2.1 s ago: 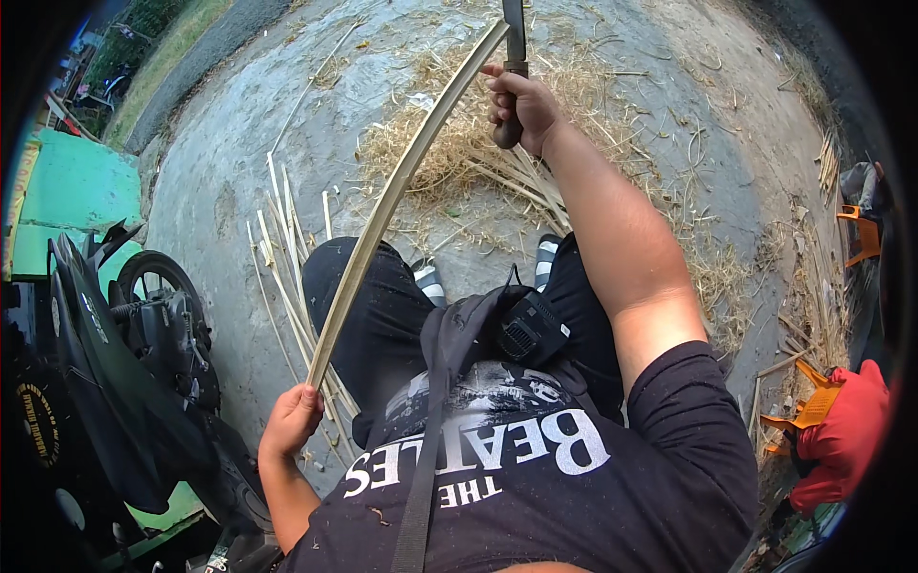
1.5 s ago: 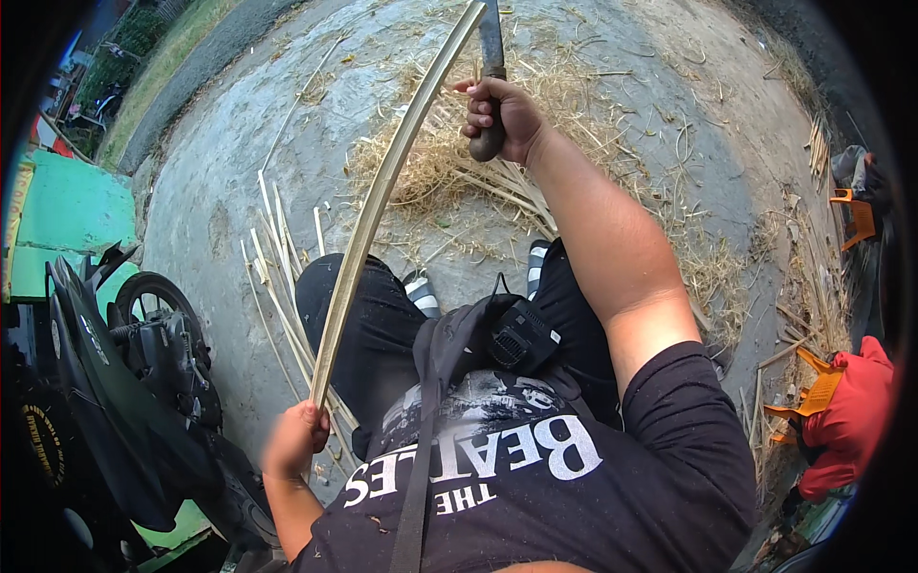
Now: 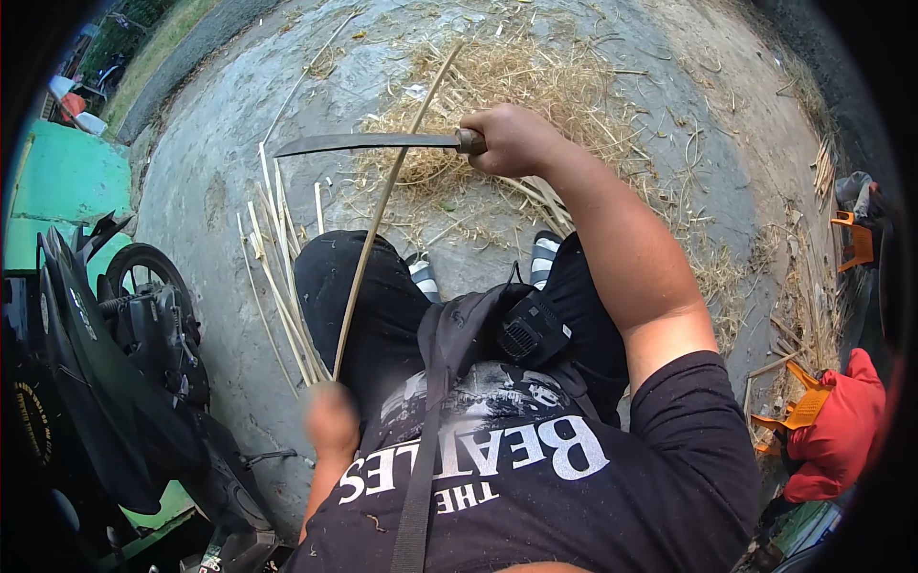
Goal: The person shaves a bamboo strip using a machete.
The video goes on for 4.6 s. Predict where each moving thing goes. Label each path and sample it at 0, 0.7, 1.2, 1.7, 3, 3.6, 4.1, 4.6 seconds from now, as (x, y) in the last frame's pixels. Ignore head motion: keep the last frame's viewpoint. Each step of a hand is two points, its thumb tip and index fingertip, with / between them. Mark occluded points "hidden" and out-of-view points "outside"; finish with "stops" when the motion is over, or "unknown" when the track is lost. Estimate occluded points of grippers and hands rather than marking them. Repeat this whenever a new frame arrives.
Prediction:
long bamboo strip: (379, 212) (382, 227) (376, 232) (378, 228) (371, 230) (370, 238) (374, 229) (377, 226)
machete: (387, 140) (378, 137) (378, 149) (362, 167) (411, 103) (386, 165) (448, 61) (431, 58)
left hand: (340, 389)/(334, 395) (335, 388)/(327, 395) (329, 386)/(323, 396) (329, 386)/(322, 397) (318, 387)/(313, 406) (315, 400)/(311, 418) (317, 394)/(312, 410) (321, 393)/(314, 401)
right hand: (480, 153)/(477, 145) (463, 160)/(461, 151) (461, 166)/(457, 157) (459, 165)/(454, 157) (481, 140)/(481, 133) (477, 149)/(469, 141) (513, 107)/(516, 101) (515, 102)/(511, 95)

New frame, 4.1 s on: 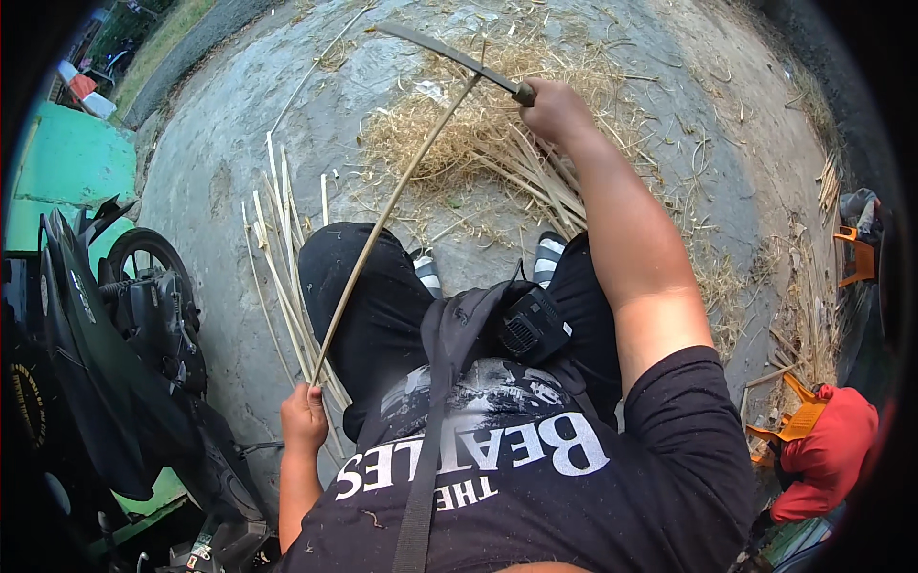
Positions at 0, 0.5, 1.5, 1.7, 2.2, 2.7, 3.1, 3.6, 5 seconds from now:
long bamboo strip: (380, 223) (383, 221) (395, 220) (390, 224) (305, 223) (347, 214) (356, 209) (369, 214) (383, 215)
machete: (459, 59) (442, 56) (509, 36) (525, 34) (591, 24) (408, 81) (367, 146) (366, 170) (374, 172)
left hand: (317, 386)/(311, 402) (321, 385)/(313, 393) (317, 392)/(308, 396) (314, 392)/(307, 398) (273, 395)/(287, 419) (310, 369)/(333, 395) (318, 361)/(326, 381) (318, 364)/(315, 379) (328, 375)/(323, 383)
right hand: (522, 107)/(525, 101) (524, 103)/(520, 95) (502, 92)/(501, 87) (508, 90)/(513, 91) (554, 62)/(561, 64) (485, 133)/(482, 117) (453, 173)/(447, 164) (462, 172)/(452, 162) (458, 154)/(463, 148)

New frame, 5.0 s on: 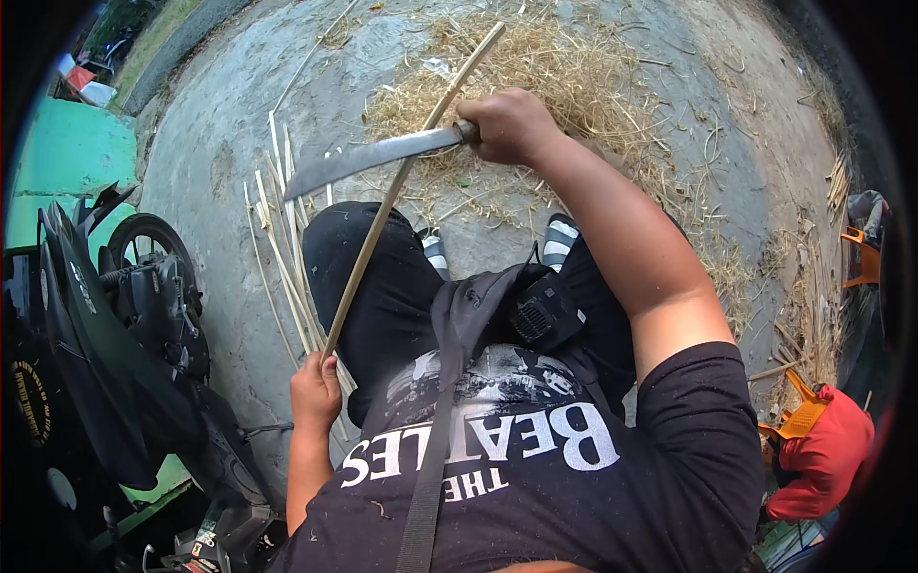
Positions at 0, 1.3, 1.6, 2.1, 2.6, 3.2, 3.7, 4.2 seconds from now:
long bamboo strip: (392, 195) (394, 208) (397, 208) (377, 213) (383, 214) (373, 203) (379, 184) (392, 188)
machete: (383, 150) (444, 93) (419, 123) (462, 79) (477, 67) (555, 13) (370, 178) (411, 106)
left hand: (334, 359)/(328, 367) (328, 372)/(322, 385) (324, 373)/(320, 385) (300, 383)/(295, 398) (304, 378)/(297, 392) (313, 378)/(309, 392) (343, 335)/(347, 353) (348, 329)/(339, 344)
right hand: (471, 133)/(475, 127) (521, 121)/(517, 117) (513, 126)/(507, 119) (533, 111)/(531, 109) (541, 108)/(538, 104) (563, 75)/(567, 74) (468, 169)/(458, 162) (494, 137)/(486, 127)

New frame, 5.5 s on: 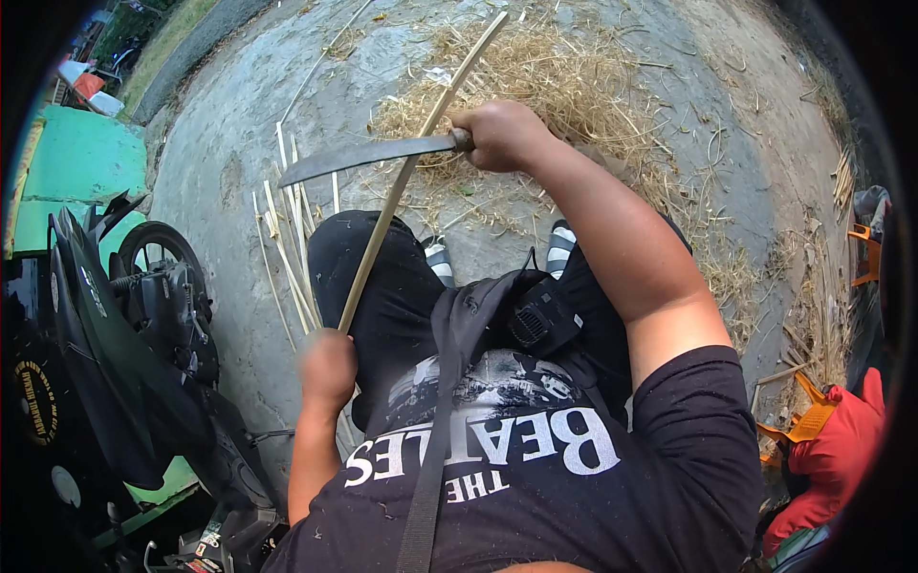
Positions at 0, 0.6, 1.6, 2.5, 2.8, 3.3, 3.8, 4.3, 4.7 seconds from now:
long bamboo strip: (397, 191) (407, 210) (408, 199) (402, 194) (405, 203) (394, 194) (391, 188) stops
machete: (379, 150) (448, 83) (395, 126) (407, 93) (406, 145) (367, 183) (401, 132) (372, 214) (372, 160)
left hand: (349, 335)/(340, 349) (346, 362)/(339, 371) (353, 356)/(346, 367) (351, 354)/(344, 367) (347, 350)/(346, 362) (349, 354)/(349, 367) stops
right hand: (476, 155)/(467, 146) (519, 126)/(512, 119) (497, 134)/(489, 125) (500, 121)/(493, 114) (497, 152)/(489, 145) (461, 167)/(459, 158) (496, 135)/(493, 124) (460, 167)/(465, 155) (470, 151)/(473, 143)

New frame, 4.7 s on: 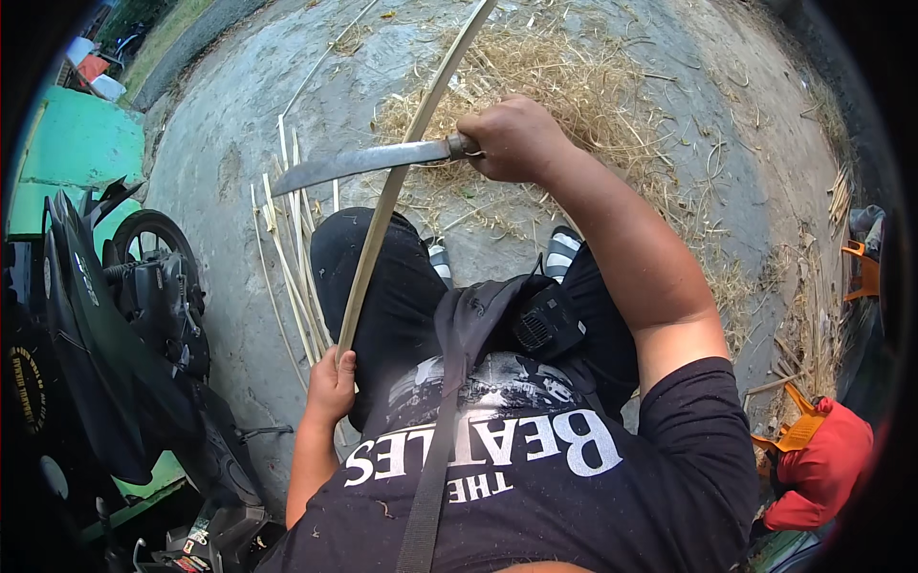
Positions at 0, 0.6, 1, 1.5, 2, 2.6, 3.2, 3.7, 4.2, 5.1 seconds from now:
long bamboo strip: (393, 183) (396, 184) (411, 182) (405, 179) (404, 177) (406, 191) (403, 201) (396, 208) (366, 130) (411, 9)
machete: (377, 158) (378, 156) (370, 210) (406, 85) (422, 89) (399, 120) (432, 109) (516, 40) outside outside
left hand: (351, 351)/(351, 363) (355, 351)/(349, 358) (353, 350)/(346, 358) (354, 348)/(344, 354) (351, 346)/(343, 351) (351, 354)/(342, 362) (332, 371)/(326, 379) (321, 374)/(315, 385) (310, 309)/(315, 326) (455, 63)/(472, 69)
right hand: (476, 152)/(480, 144) (485, 153)/(483, 147) (469, 184)/(464, 175) (493, 132)/(493, 124) (500, 118)/(500, 117) (496, 129)/(495, 123) (527, 116)/(526, 111) (569, 102)/(570, 99) (530, 66)/(540, 70) (482, 98)/(479, 88)

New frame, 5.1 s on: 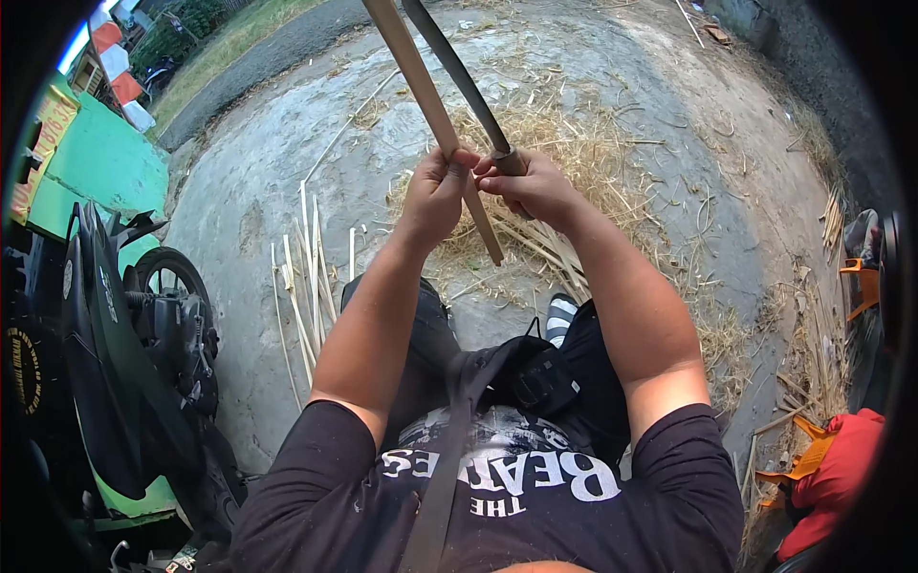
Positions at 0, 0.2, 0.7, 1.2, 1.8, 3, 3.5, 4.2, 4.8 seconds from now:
long bamboo strip: (427, 100) (440, 100) (395, 132) (371, 233) (424, 260) (402, 257) (402, 252) (401, 265) (402, 270)
machete: (466, 86) (458, 116) (443, 110) (396, 200) (392, 253) (401, 198) (409, 194) (397, 231) (381, 256)
left hand: (463, 150)/(476, 154) (463, 153)/(479, 155) (320, 168)/(261, 153) (259, 214)/(253, 194) (346, 376)/(339, 399) (362, 382)/(352, 399) (360, 380)/(351, 398) (357, 402)/(348, 416) (356, 404)/(345, 416)
right hand: (485, 179)/(483, 171) (470, 196)/(471, 186) (495, 204)/(495, 194) (481, 252)/(481, 240) (474, 241)/(472, 230) (477, 213)/(478, 208) (485, 210)/(488, 206) (479, 234)/(478, 227) (463, 238)/(462, 233)

